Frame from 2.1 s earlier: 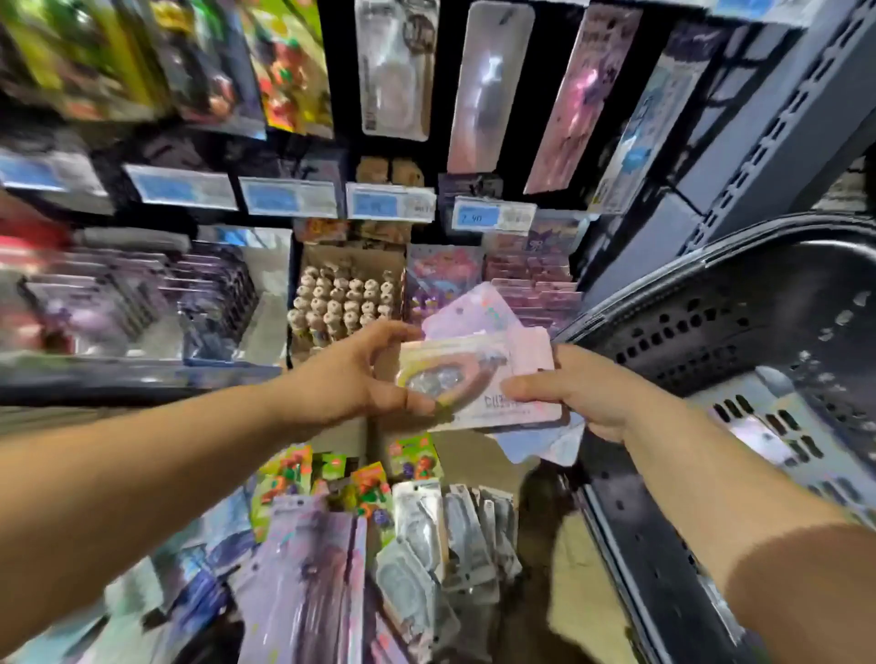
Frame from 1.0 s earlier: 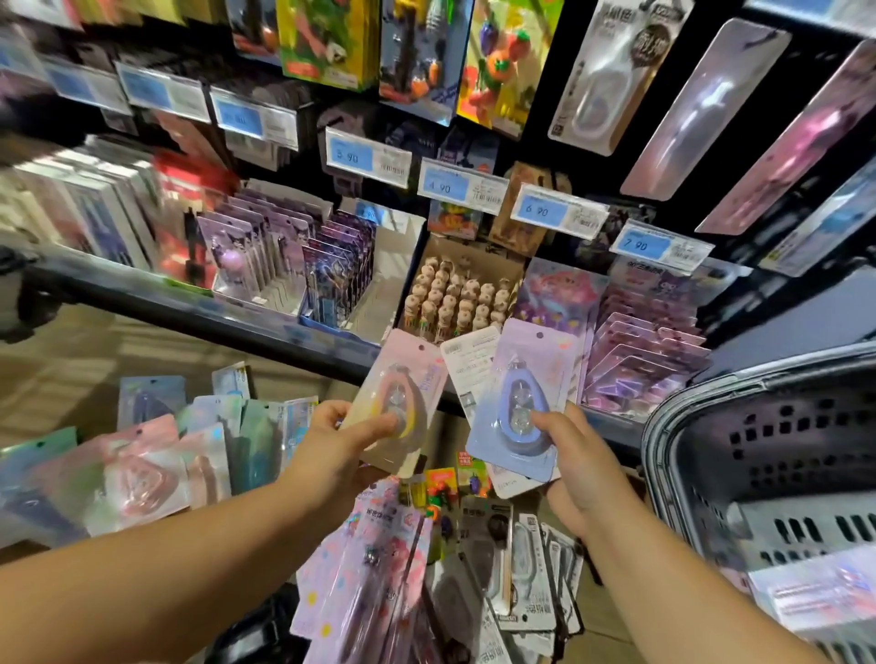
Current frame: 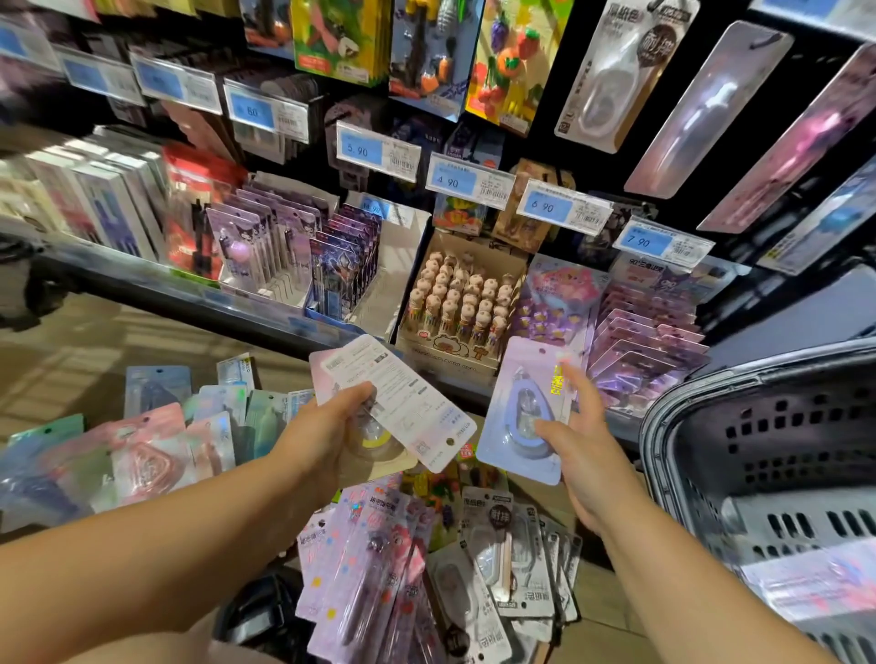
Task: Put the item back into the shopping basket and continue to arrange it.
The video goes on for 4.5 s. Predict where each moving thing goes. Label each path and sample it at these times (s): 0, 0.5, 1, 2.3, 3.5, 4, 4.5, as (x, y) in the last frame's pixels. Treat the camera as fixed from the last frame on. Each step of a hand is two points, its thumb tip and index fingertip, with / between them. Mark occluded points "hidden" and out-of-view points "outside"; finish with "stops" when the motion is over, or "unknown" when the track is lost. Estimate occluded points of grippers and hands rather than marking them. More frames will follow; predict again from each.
pink and yellow correction tape pack: (359, 431) (381, 437) (391, 446) (404, 428) (337, 413) (286, 495) (175, 499)
purple correction tape pack: (530, 411) (506, 404) (513, 418) (537, 380) (371, 395) (225, 437) (127, 458)
pale blue slim correction tape pack: (400, 403) (421, 409) (436, 423) (456, 440) (412, 374) (289, 401) (306, 405)
left hand: (374, 391)/(377, 388) (395, 396)/(407, 394) (406, 402)/(420, 410) (434, 447)/(436, 428) (390, 398)/(363, 393) (258, 430)/(278, 426) (174, 438)/(142, 447)
right hand: (530, 419)/(544, 364) (481, 462)/(485, 422) (485, 467)/(493, 451) (499, 393)/(508, 402) (385, 395)/(383, 385) (281, 412)/(287, 400) (319, 404)/(318, 382)

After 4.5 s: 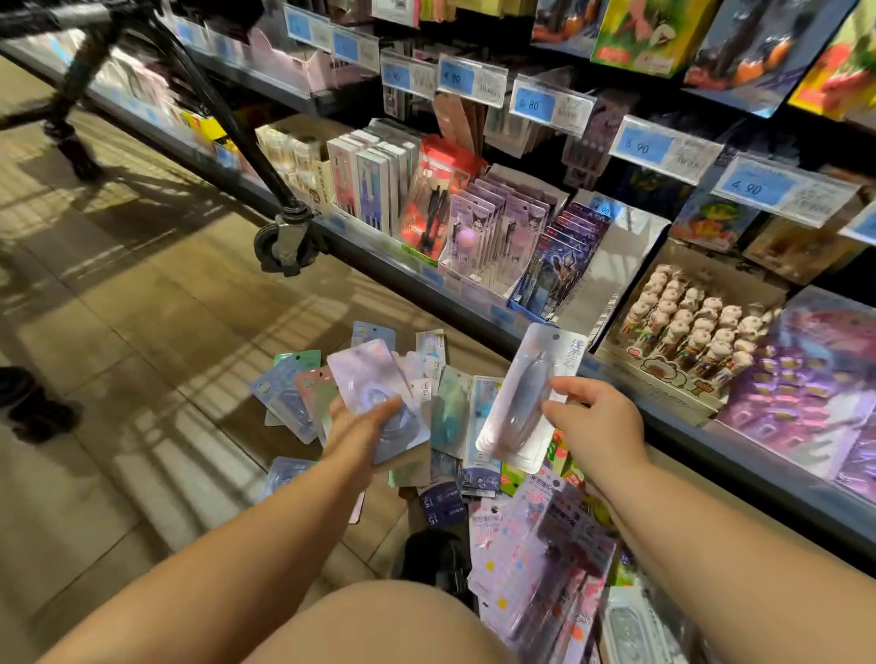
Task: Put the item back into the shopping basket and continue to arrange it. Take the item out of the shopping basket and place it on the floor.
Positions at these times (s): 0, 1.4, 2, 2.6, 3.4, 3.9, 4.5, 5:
purple correction tape pack: (379, 400) (255, 478) hidden hidden hidden hidden hidden hidden
pale blue slim correction tape pack: (531, 397) (426, 402) hidden hidden hidden hidden hidden hidden
left hand: (411, 393)/(376, 392) (435, 431)/(417, 418) (706, 398)/(677, 395) outside outside outside outside unknown
right hand: (545, 400)/(546, 377) (566, 416)/(571, 400) (839, 462)/(844, 451) outside outside outside outside outside

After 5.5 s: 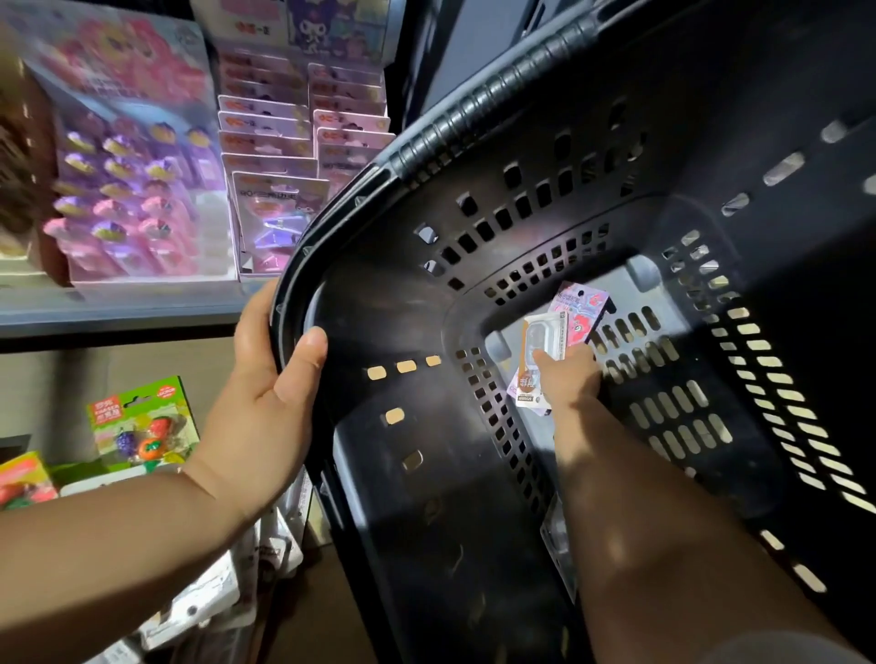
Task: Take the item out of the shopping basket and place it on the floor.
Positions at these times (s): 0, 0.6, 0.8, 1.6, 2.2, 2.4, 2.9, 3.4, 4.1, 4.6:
black shopping basket: (595, 376) outside outside outside hidden hidden hidden hidden hidden hidden
pink pen pack: (568, 333) (746, 297) outside outside hidden hidden outside outside outside outside
white and brown correction tape pack: (541, 359) (715, 327) outside outside hidden hidden outside (99, 548) (89, 555) (65, 562)
left hand: (320, 325)/(304, 267) (526, 286)/(485, 241) (642, 241)/(590, 196) outside unknown
right hand: (538, 348)/(557, 358) (746, 317)/(763, 316) outside outside unknown

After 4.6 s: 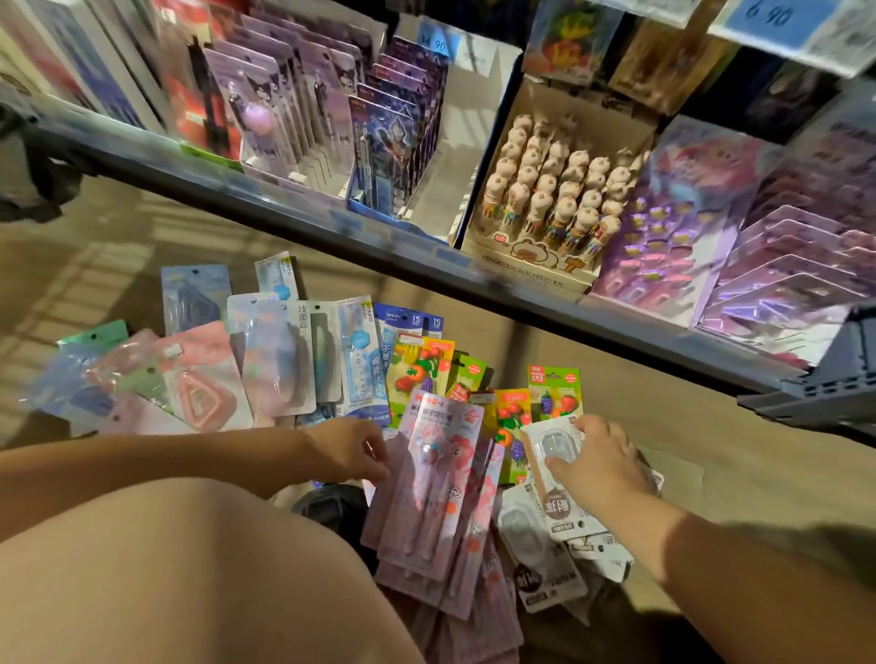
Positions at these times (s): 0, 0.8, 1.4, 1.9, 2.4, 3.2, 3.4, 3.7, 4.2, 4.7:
white and brown correction tape pack: (564, 476) (564, 475) (559, 465) (559, 480) (577, 483) (614, 445) (628, 416) (659, 351) (818, 73) outside
bunch of white correction tape packs: (602, 541) (602, 541) (610, 485) (612, 474) (618, 464) (677, 440) (708, 410) (778, 378) hidden outside
left hand: (392, 473)/(385, 462) (458, 452)/(441, 431) (518, 479)/(544, 452) (543, 464)/(560, 399) (549, 474)/(593, 393) (579, 451)/(609, 400) (600, 423)/(620, 360) (635, 370)/(660, 309) (833, 72)/outside outside
right hand: (550, 452)/(577, 417) (587, 491)/(646, 470) (566, 479)/(604, 444) (562, 487)/(594, 447) (576, 485)/(604, 447) (621, 462)/(635, 402) (642, 419)/(651, 361) (707, 351)/(670, 301) outside outside

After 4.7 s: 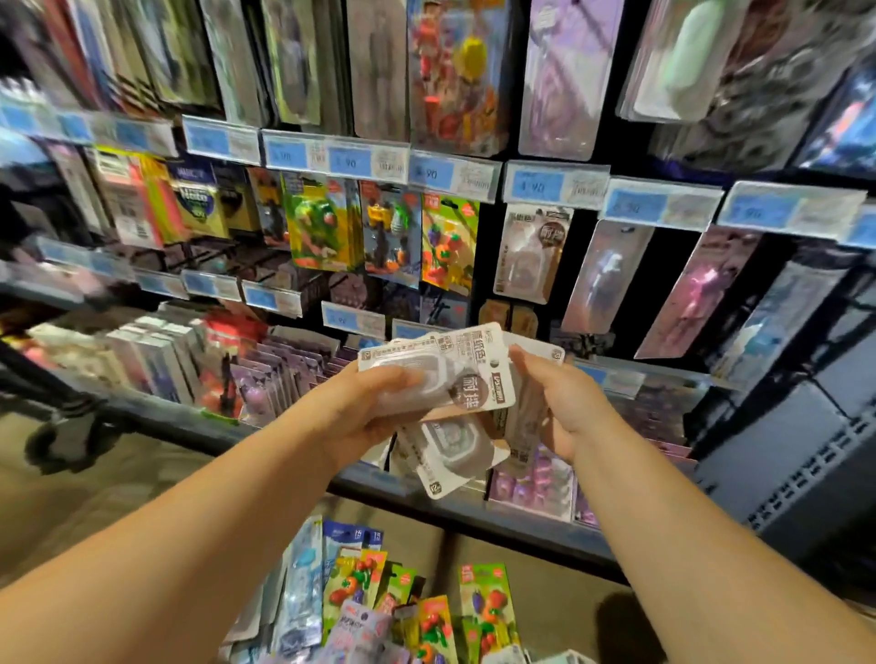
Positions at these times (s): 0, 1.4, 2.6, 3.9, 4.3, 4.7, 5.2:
white and brown correction tape pack: (438, 375) (489, 343) (515, 405) (477, 378) (466, 376) (423, 349) (410, 341)
bunch of white correction tape packs: (472, 424) (517, 384) (492, 405) (459, 392) (446, 392) (404, 367) (388, 354)
white and brown correction tape pack: hidden (570, 366) (586, 386) (573, 400) (552, 401) (555, 358) (560, 291)
left hand: (427, 379)/(433, 365) (494, 347)/(493, 364) (529, 411)/(509, 396) (486, 374)/(484, 371) (479, 368)/(474, 362) (436, 343)/(426, 332) (421, 329)/(399, 319)
right hand: (496, 347)/(492, 363) (525, 364)/(551, 346) (551, 360)/(556, 351) (592, 338)/(597, 373) (570, 335)/(576, 343) (573, 351)/(575, 337) (542, 327)/(565, 316)

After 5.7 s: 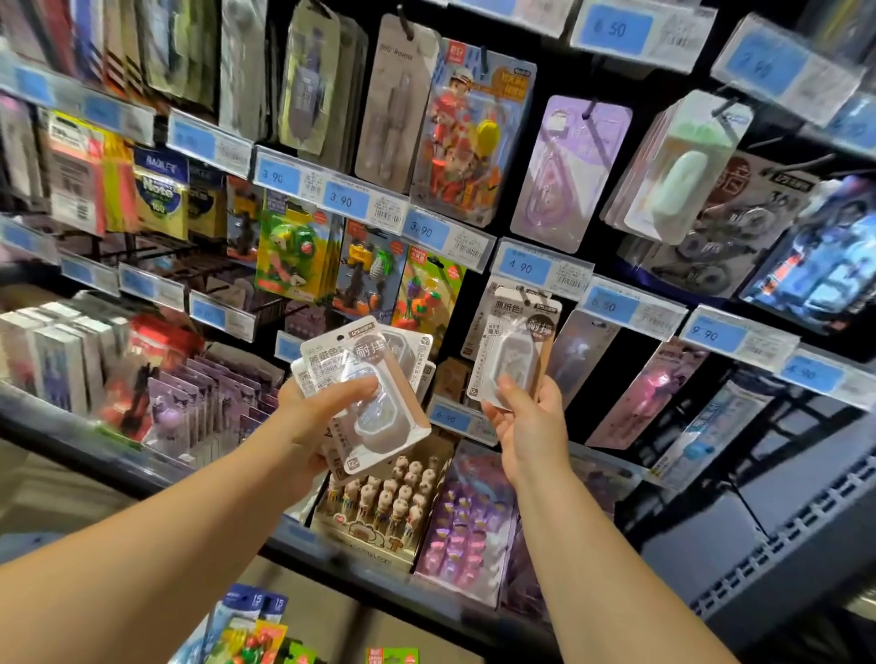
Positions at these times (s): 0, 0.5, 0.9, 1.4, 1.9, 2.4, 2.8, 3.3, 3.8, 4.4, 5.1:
white and brown correction tape pack: (365, 394) (375, 393) (384, 397) (391, 397) (397, 402) (435, 379) (496, 357) (508, 338) stops
bunch of white correction tape packs: (339, 404) (348, 404) (357, 406) (360, 407) (364, 408) (365, 422) (352, 412) (359, 411) (366, 410) (378, 415) (369, 410)
white and brown correction tape pack: (515, 348) (510, 338) (504, 333) (502, 324) (502, 324) (502, 324) (502, 324) hidden hidden hidden hidden
white and brown correction tape pack: hidden hidden hidden hidden hidden (394, 401) (390, 396) (397, 391) (402, 394) (418, 400) (435, 395)
left hand: (379, 392)/(358, 361) (384, 387)/(357, 362) (396, 391)/(374, 366) (409, 390)/(370, 367) (405, 375)/(370, 366) (402, 405)/(398, 392) (393, 400)/(388, 386) (405, 394)/(401, 378) (408, 395)/(407, 380) (425, 408)/(426, 395) (400, 387)/(418, 391)
right hand: (501, 376)/(515, 363) (505, 362)/(515, 351) (502, 351)/(510, 345) (412, 385)/(425, 409) (405, 395)/(407, 406) (449, 384)/(436, 386) (507, 364)/(503, 361) (520, 352)/(519, 346) (506, 340)/(526, 351) (430, 377)/(456, 366) (440, 380)/(436, 379)

